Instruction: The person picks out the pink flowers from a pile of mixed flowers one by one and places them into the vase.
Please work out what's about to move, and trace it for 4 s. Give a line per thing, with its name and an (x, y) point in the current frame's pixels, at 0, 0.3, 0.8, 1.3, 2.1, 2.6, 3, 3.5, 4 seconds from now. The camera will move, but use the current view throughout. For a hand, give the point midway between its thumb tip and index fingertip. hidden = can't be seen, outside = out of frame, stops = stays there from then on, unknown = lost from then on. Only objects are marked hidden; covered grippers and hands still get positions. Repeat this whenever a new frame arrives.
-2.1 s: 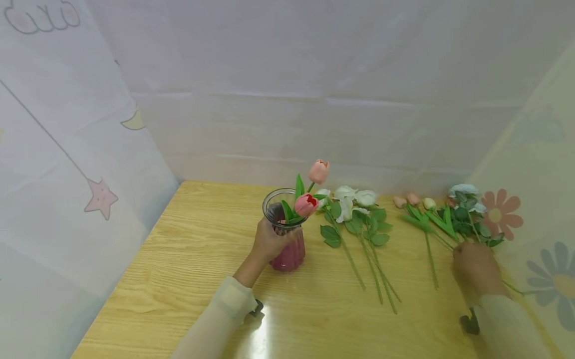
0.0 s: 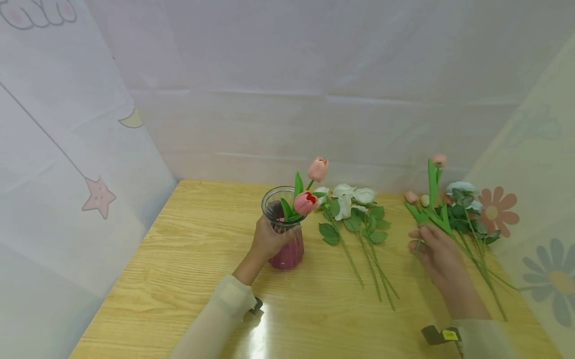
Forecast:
pink tulip: (431, 204) (429, 198) (422, 186) (408, 174) (398, 155) (386, 146) (382, 137) (375, 134) (357, 140)
right hand: (429, 229) (421, 225) (412, 218) (399, 211) (378, 196) (362, 187) (350, 177) (341, 172) (326, 178)

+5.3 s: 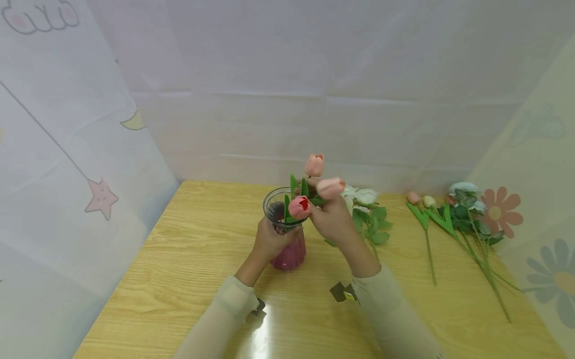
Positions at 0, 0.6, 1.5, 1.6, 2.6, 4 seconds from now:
pink tulip: (314, 201) (306, 204) (305, 209) stops
right hand: (305, 192) (315, 197) (360, 213) (364, 215) (418, 236) (437, 252)

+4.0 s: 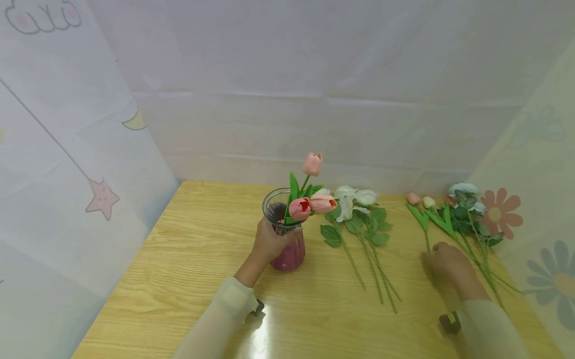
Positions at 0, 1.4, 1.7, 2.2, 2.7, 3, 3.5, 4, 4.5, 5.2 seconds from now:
pink tulip: (426, 232) hidden (428, 232) (426, 224) (434, 224) (447, 223) (450, 209) (457, 201) (450, 197) (447, 192)

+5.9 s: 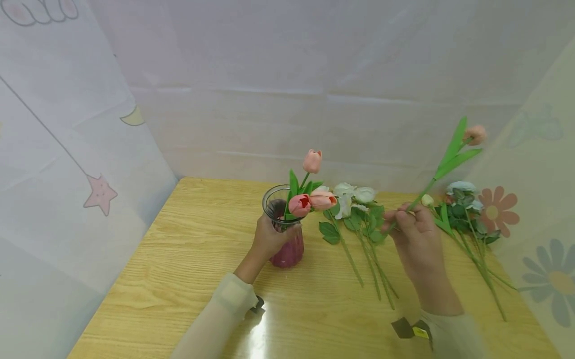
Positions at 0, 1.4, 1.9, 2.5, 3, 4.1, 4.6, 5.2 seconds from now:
pink tulip: (436, 177) (382, 178) (367, 170) (368, 160) (347, 164) (332, 176) (325, 188) (323, 189)
right hand: (408, 215) (337, 216) (323, 204) (323, 188) (315, 193) (303, 193) stops

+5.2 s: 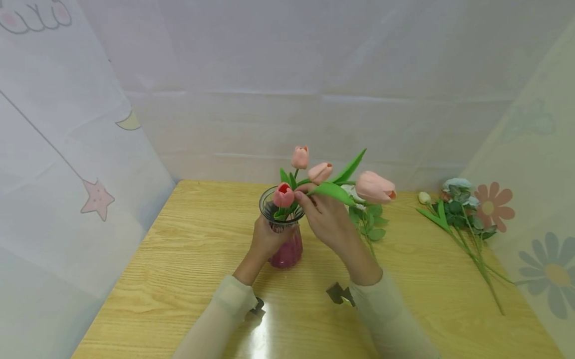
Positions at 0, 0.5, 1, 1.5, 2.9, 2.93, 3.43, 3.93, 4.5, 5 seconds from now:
pink tulip: (319, 188) (314, 193) (306, 203) (300, 211) stops
right hand: (300, 194) (304, 203) (303, 207) (311, 212) (366, 226) (367, 227) (394, 234) (432, 238) (450, 243) (459, 245)

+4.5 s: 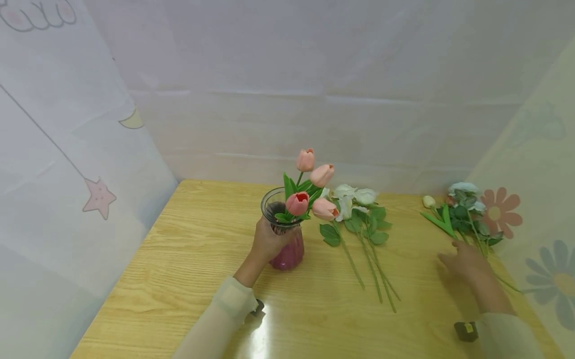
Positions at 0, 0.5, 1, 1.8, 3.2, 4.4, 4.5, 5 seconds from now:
cream tulip: (453, 235) (453, 235) (453, 235) (450, 236) (398, 234) stops

